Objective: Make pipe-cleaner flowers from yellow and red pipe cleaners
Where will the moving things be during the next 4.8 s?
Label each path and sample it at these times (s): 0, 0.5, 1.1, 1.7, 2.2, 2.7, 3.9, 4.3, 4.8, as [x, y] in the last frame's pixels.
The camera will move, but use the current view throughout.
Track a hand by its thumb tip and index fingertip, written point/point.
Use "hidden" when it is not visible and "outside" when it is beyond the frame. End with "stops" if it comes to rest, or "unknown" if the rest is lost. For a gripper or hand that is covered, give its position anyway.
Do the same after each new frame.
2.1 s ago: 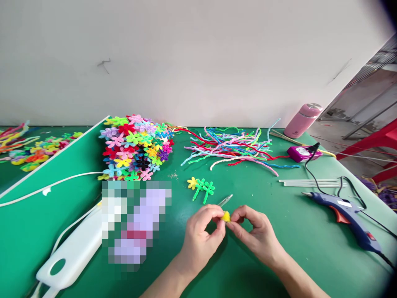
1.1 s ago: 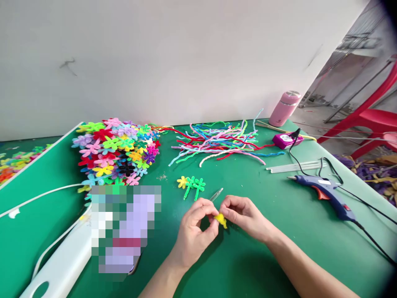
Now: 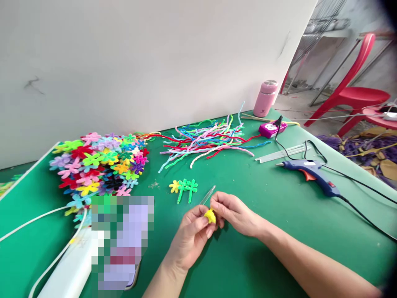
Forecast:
yellow pipe-cleaner flower: [210, 216] [205, 214] [205, 215] [197, 216] [196, 217] [195, 212] [214, 231] [216, 232] [210, 215]
left hand: [210, 216]/[211, 219] [207, 216]/[206, 216] [204, 218]/[205, 215] [197, 217]/[203, 217] [197, 216]/[202, 220] [197, 213]/[199, 217] [215, 232]/[221, 237] [215, 233]/[222, 239] [210, 216]/[213, 217]
right hand: [213, 203]/[215, 214] [211, 216]/[206, 218] [214, 216]/[206, 218] [201, 214]/[205, 213] [200, 219]/[203, 214] [196, 217]/[202, 208] [217, 220]/[221, 228] [217, 218]/[221, 226] [215, 213]/[217, 218]

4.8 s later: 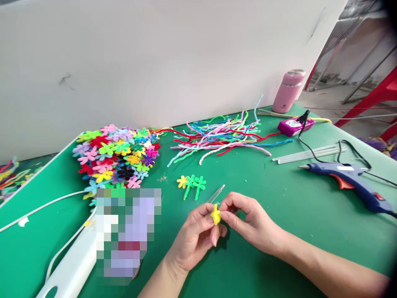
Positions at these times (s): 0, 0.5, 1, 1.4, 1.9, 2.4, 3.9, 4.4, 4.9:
yellow pipe-cleaner flower: [216, 215] [217, 219] [215, 218] [219, 216] [220, 222] [221, 225] [218, 213] [217, 219] [216, 224]
left hand: [216, 216]/[219, 218] [217, 221]/[219, 221] [215, 218]/[219, 221] [219, 221]/[221, 223] [222, 223]/[223, 230] [227, 225]/[228, 230] [219, 214]/[220, 216] [218, 219]/[219, 225] [217, 228]/[221, 228]
right hand: [221, 214]/[223, 220] [221, 216]/[224, 221] [220, 216]/[222, 219] [222, 209]/[217, 210] [223, 217]/[224, 223] [222, 212]/[226, 223] [218, 220]/[221, 216] [225, 216]/[227, 224] [221, 221]/[227, 224]

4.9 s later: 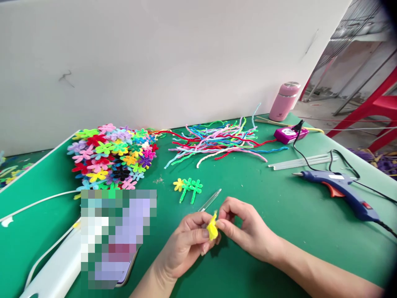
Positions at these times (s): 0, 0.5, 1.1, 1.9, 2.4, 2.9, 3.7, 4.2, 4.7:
yellow pipe-cleaner flower: [212, 228] [209, 223] [212, 219] [219, 235] [220, 237] [208, 222] [211, 228] [210, 216] [210, 214]
left hand: [212, 232]/[217, 232] [209, 225]/[212, 226] [213, 222]/[215, 223] [220, 239]/[222, 240] [220, 242]/[219, 243] [211, 226]/[212, 226] [212, 230]/[216, 230] [211, 219]/[211, 222] [212, 216]/[214, 215]
right hand: [217, 226]/[222, 228] [214, 226]/[220, 228] [217, 224]/[219, 228] [219, 219]/[221, 231] [220, 218]/[223, 232] [223, 207]/[218, 208] [217, 227]/[222, 233] [218, 219]/[216, 224] [214, 225]/[211, 216]

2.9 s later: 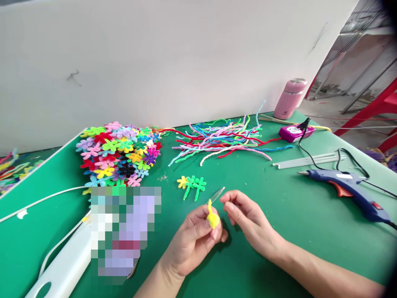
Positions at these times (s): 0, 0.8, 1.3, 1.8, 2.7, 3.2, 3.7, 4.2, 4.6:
yellow pipe-cleaner flower: [213, 218] [215, 224] [214, 213] [214, 210] [216, 212] [217, 212] [221, 202] [221, 221] [221, 225]
left hand: [215, 222]/[217, 222] [216, 226]/[220, 226] [215, 215]/[216, 218] [216, 213]/[218, 212] [219, 217]/[218, 223] [218, 219]/[224, 220] [226, 207]/[221, 208] [224, 227]/[223, 228] [223, 228]/[220, 231]
right hand: [227, 204]/[222, 205] [222, 223]/[226, 229] [222, 216]/[220, 220] [218, 222]/[215, 212] [219, 214]/[220, 222] [221, 215]/[222, 222] [226, 206]/[228, 210] [223, 217]/[220, 213] [225, 218]/[232, 226]

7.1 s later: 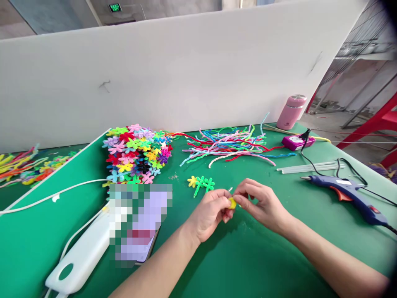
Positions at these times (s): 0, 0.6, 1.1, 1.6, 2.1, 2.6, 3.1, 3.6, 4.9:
yellow pipe-cleaner flower: [232, 203] [237, 205] [237, 201] [238, 208] [240, 207] [235, 205] [236, 205] [237, 206] [236, 202]
left hand: [233, 204]/[231, 205] [233, 209]/[238, 213] [239, 205]/[237, 206] [239, 208]/[238, 211] [236, 209]/[241, 212] [238, 205]/[237, 208] [238, 204]/[236, 210] [241, 205]/[238, 208] [230, 205]/[236, 208]
right hand: [235, 197]/[235, 202] [237, 198]/[248, 212] [242, 190]/[245, 207] [241, 202]/[244, 208] [240, 197]/[248, 209] [241, 202]/[239, 203] [240, 198]/[246, 207] [242, 199]/[239, 194] [243, 192]/[238, 187]

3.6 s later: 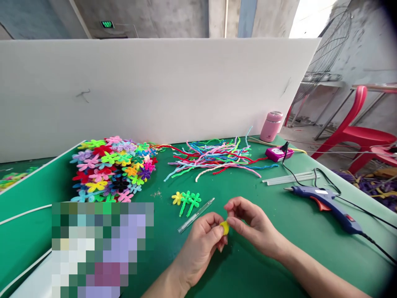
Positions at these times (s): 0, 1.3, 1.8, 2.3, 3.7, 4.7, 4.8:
yellow pipe-cleaner flower: [225, 228] [223, 222] [221, 219] [221, 219] [221, 216] [225, 216] [226, 213]
left hand: [229, 226]/[225, 229] [217, 225]/[224, 229] [220, 224]/[221, 226] [221, 222]/[221, 223] [227, 219]/[227, 214] [221, 222]/[225, 212] [221, 221]/[223, 214]
right hand: [229, 218]/[226, 213] [231, 211]/[226, 204] [335, 157]/[337, 152] [332, 154]/[341, 148] [227, 215]/[229, 226] [231, 212]/[229, 221] [232, 212]/[231, 218]

